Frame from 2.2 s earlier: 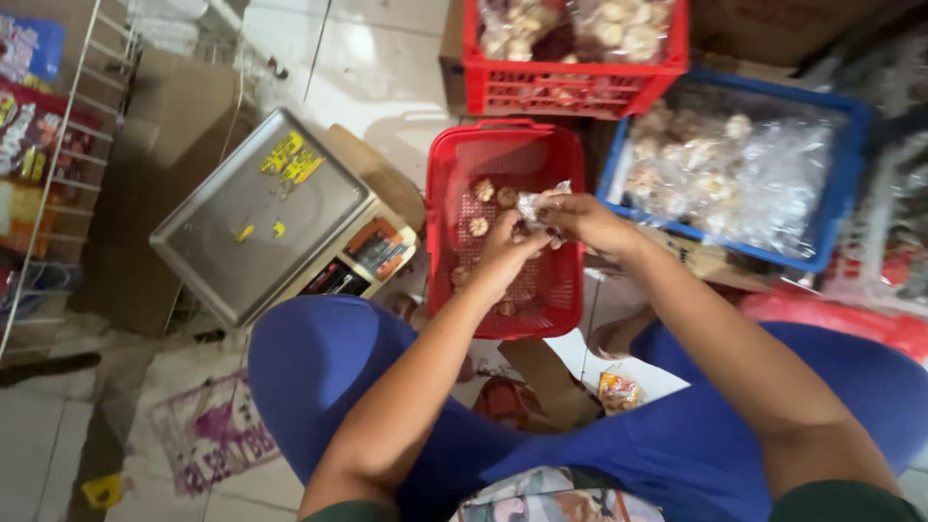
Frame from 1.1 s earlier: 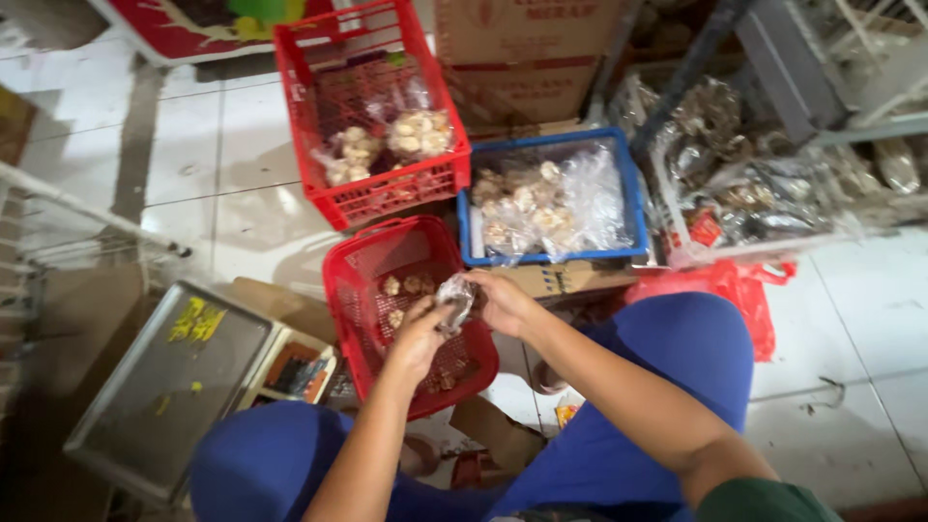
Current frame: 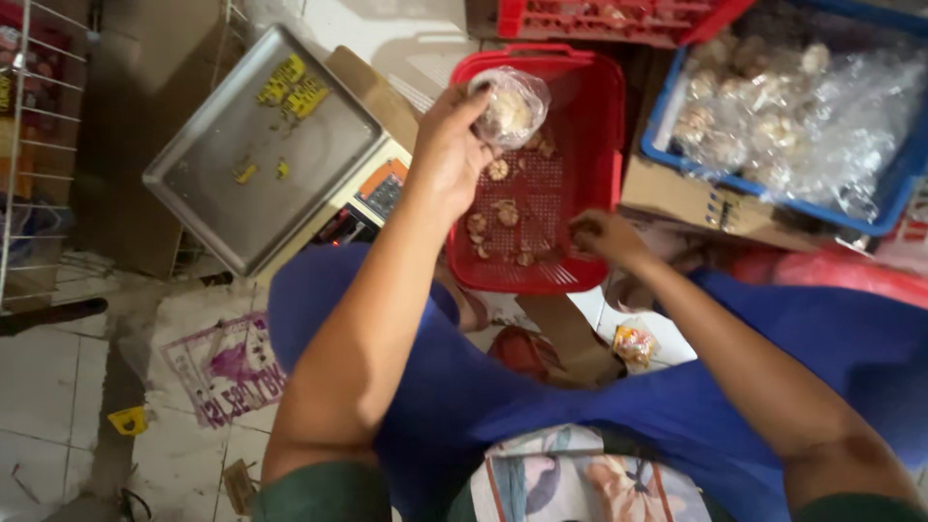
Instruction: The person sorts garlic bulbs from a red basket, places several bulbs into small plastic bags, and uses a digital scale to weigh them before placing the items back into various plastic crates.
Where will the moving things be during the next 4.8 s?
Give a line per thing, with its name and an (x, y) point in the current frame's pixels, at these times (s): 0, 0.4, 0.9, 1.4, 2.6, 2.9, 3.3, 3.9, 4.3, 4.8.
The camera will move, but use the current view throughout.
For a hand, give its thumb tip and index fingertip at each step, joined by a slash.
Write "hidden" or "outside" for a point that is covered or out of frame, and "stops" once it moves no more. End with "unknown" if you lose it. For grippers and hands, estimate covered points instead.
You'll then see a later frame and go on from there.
small clear plastic bag of garlic: (509, 107) (444, 64) (312, 78) (329, 132) (436, 85) (440, 104) (429, 108) (446, 117) (460, 126) (503, 138)
garlic bulb: hidden (560, 151) (560, 151) (560, 151) (560, 151) (560, 151) (560, 151) (554, 168) (540, 108) (519, 114)
left hand: (483, 94)/(491, 90) (410, 60)/(421, 51) (279, 76)/(281, 69) (326, 123)/(320, 112) (391, 106)/(401, 92) (420, 120)/(431, 112) (397, 112)/(406, 99) (427, 109)/(434, 102) (445, 115)/(455, 102) (503, 124)/(520, 106)
right hand: (576, 233)/(570, 225) (505, 239)/(504, 228) (515, 233)/(517, 222) (529, 234)/(518, 218) (532, 228)/(527, 218) (539, 194)/(532, 175) (535, 170)/(532, 174) (540, 167)/(550, 154) (563, 95)/(544, 88) (517, 120)/(517, 95)

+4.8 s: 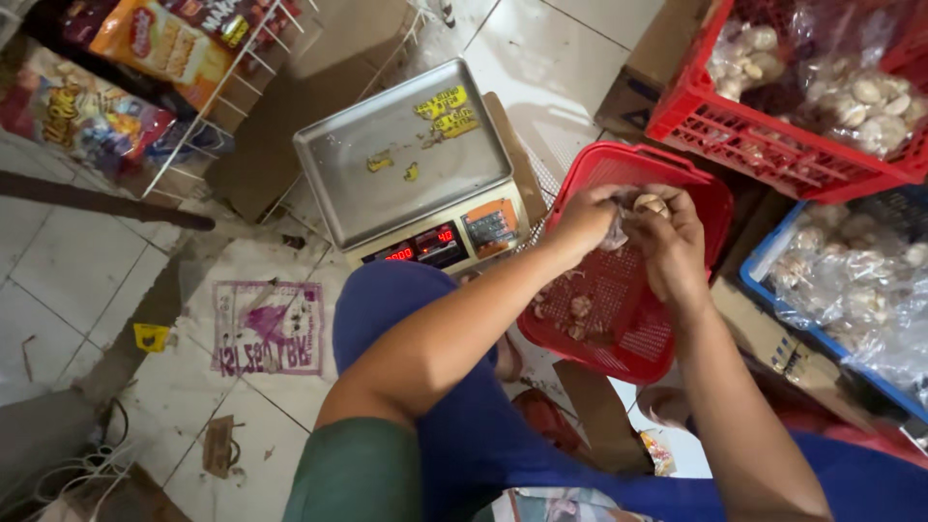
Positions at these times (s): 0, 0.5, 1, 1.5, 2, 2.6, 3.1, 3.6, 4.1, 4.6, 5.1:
small clear plastic bag of garlic: (618, 220) (611, 247) (609, 222) (460, 133) (440, 146) (527, 210) (686, 340) (677, 360) (634, 341) (647, 339) (652, 335)
garlic bulb: (651, 207) (636, 230) hidden hidden hidden hidden hidden hidden hidden hidden hidden
left hand: (617, 208)/(636, 199) (614, 213)/(619, 198) (599, 190)/(605, 179) (462, 146)/(470, 132) (487, 167)/(475, 162) (565, 154)/(564, 165) (718, 339)/(723, 327) (728, 361)/(726, 364) (680, 325)/(679, 323) (698, 352)/(685, 344) (686, 303)/(683, 296)
right hand: (645, 211)/(652, 191) (623, 236)/(616, 211) (623, 215)/(646, 182) (513, 138)/(503, 127) (535, 215)/(536, 176) (558, 210)/(551, 206) (805, 291)/(795, 286) (751, 323)/(753, 306) (750, 382)/(737, 342) (760, 337)/(760, 364) (746, 298)/(732, 307)

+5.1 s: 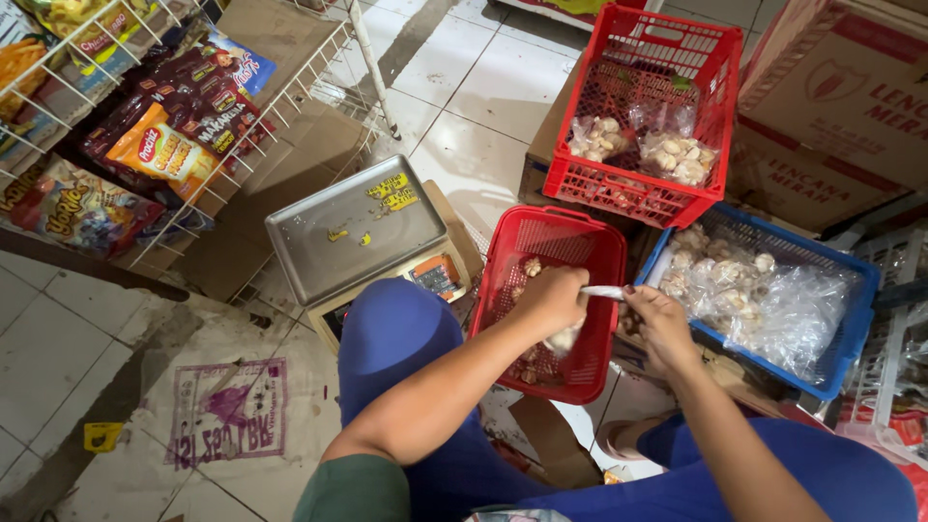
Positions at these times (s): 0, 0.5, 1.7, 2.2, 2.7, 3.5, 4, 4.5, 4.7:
small clear plastic bag of garlic: (566, 331) (607, 349) (601, 319) (600, 312) (623, 301) (613, 320) (616, 309) (620, 299) (616, 289)
left hand: (582, 296)/(580, 292) (611, 299)/(619, 290) (604, 321)/(604, 305) (610, 286)/(607, 284) (621, 299)/(624, 282) (614, 292)/(624, 282) (613, 279)/(614, 282) (611, 291)/(617, 284) (618, 300)/(621, 295)
right hand: (630, 290)/(622, 300) (630, 311)/(620, 299) (622, 310)/(617, 299) (624, 304)/(620, 292) (635, 301)/(636, 292) (626, 298)/(632, 298) (625, 313)/(631, 296) (616, 300)/(623, 282) (613, 310)/(616, 293)

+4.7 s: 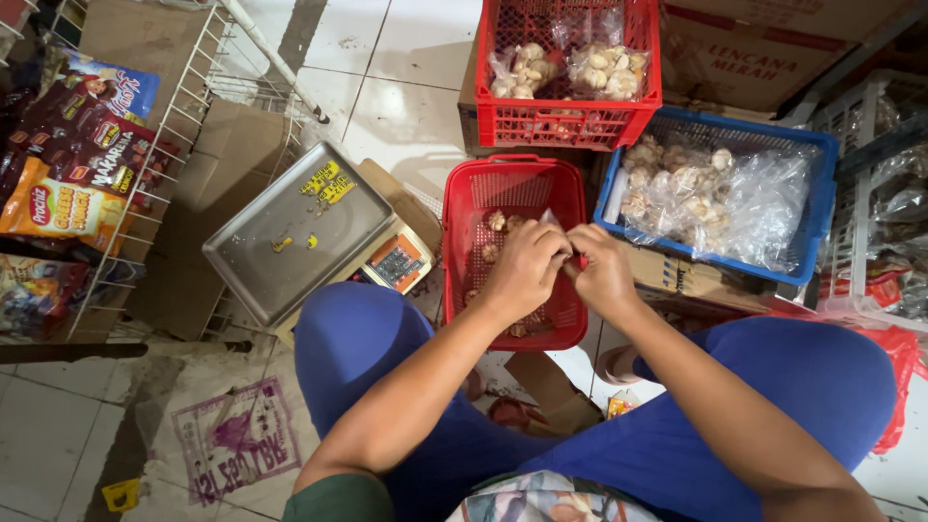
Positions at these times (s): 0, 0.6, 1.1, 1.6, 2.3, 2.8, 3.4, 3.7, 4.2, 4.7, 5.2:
small clear plastic bag of garlic: (557, 246) (559, 302) (536, 250) (601, 81) (571, 73) (571, 73) (571, 73) (571, 73) hidden hidden hidden
small clear plastic bag of garlic: hidden hidden hidden hidden (713, 209) (720, 203) (647, 209) (479, 211) (346, 217) (334, 209) (349, 205)
left hand: (563, 256)/(564, 250) (581, 266)/(590, 271) (525, 225)/(522, 211) (491, 228)/(494, 218) (514, 244)/(516, 235) (615, 272)/(615, 264) (542, 266)/(541, 256) (429, 234)/(429, 228) (360, 236)/(349, 231) (393, 229)/(362, 216) (413, 239)/(382, 223)
right hand: (565, 264)/(563, 246) (598, 221)/(602, 227) (553, 255)/(531, 254) (593, 99)/(599, 78) (602, 278)/(589, 254) (693, 246)/(702, 215) (670, 188)/(666, 190) (484, 179)/(478, 182) (418, 240)/(400, 222) (531, 270)/(527, 262) (526, 319)/(524, 310)

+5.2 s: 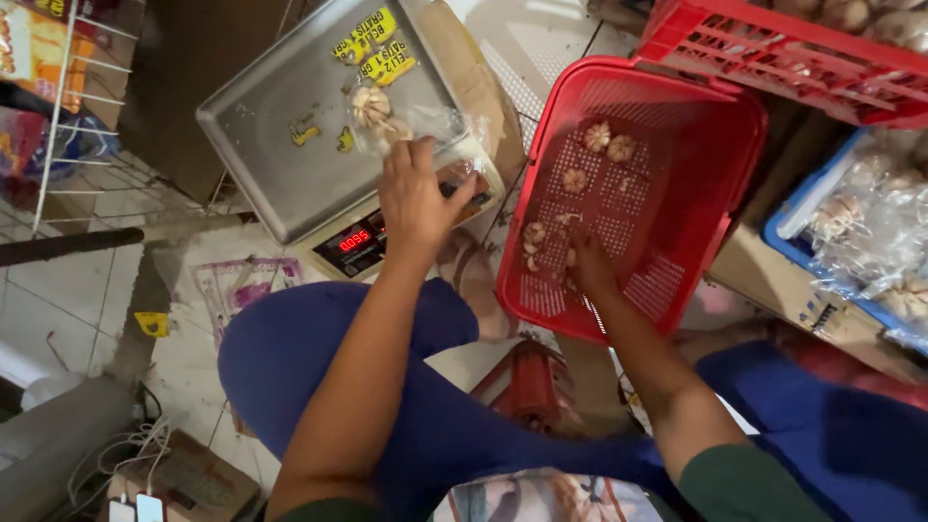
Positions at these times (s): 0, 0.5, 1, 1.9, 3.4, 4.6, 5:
small clear plastic bag of garlic: (386, 119) (387, 118) (386, 121) (392, 110) (548, 184) (409, 107) (402, 119)
left hand: (469, 174)/(429, 138) (457, 166)/(447, 153) (444, 158)/(439, 148) (427, 136)/(427, 132) (531, 131)/(529, 127) (444, 120)/(435, 104) (559, 238)/(546, 228)
right hand: (572, 257)/(572, 246) (537, 236)/(536, 236) (517, 246)/(523, 242) (584, 242)/(579, 240) (548, 158)/(561, 109) (520, 136)/(518, 111) (592, 196)/(593, 175)

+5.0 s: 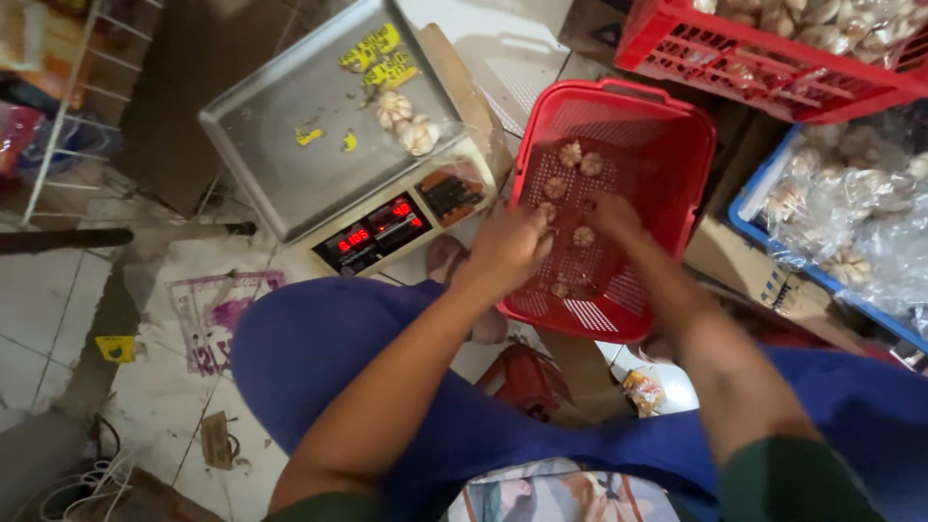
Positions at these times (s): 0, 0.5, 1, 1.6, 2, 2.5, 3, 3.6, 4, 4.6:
small clear plastic bag of garlic: (409, 125) (409, 125) (425, 132) (628, 278) (616, 260) (597, 273) (605, 285) (604, 291) (606, 262) (601, 280)
garlic bulb: (583, 236) (568, 239) (605, 239) (720, 239) (647, 312) (630, 288) (642, 309) (649, 294) (673, 276) hidden
left hand: (551, 236)/(539, 227) (529, 256)/(517, 247) (469, 195)/(469, 193) (611, 268)/(619, 239) (595, 256)/(590, 242) (596, 252)/(593, 255) (604, 238)/(596, 230) (600, 248)/(594, 238) (603, 247)/(601, 243) (576, 243)/(583, 246)
right hand: (579, 206)/(580, 187) (572, 230)/(565, 231) (481, 137)/(475, 138) (716, 181)/(707, 179) (616, 281)/(604, 264) (611, 261)/(603, 252) (630, 270)/(619, 259) (632, 280)/(623, 265) (651, 278)/(657, 238) (638, 285)/(633, 250)

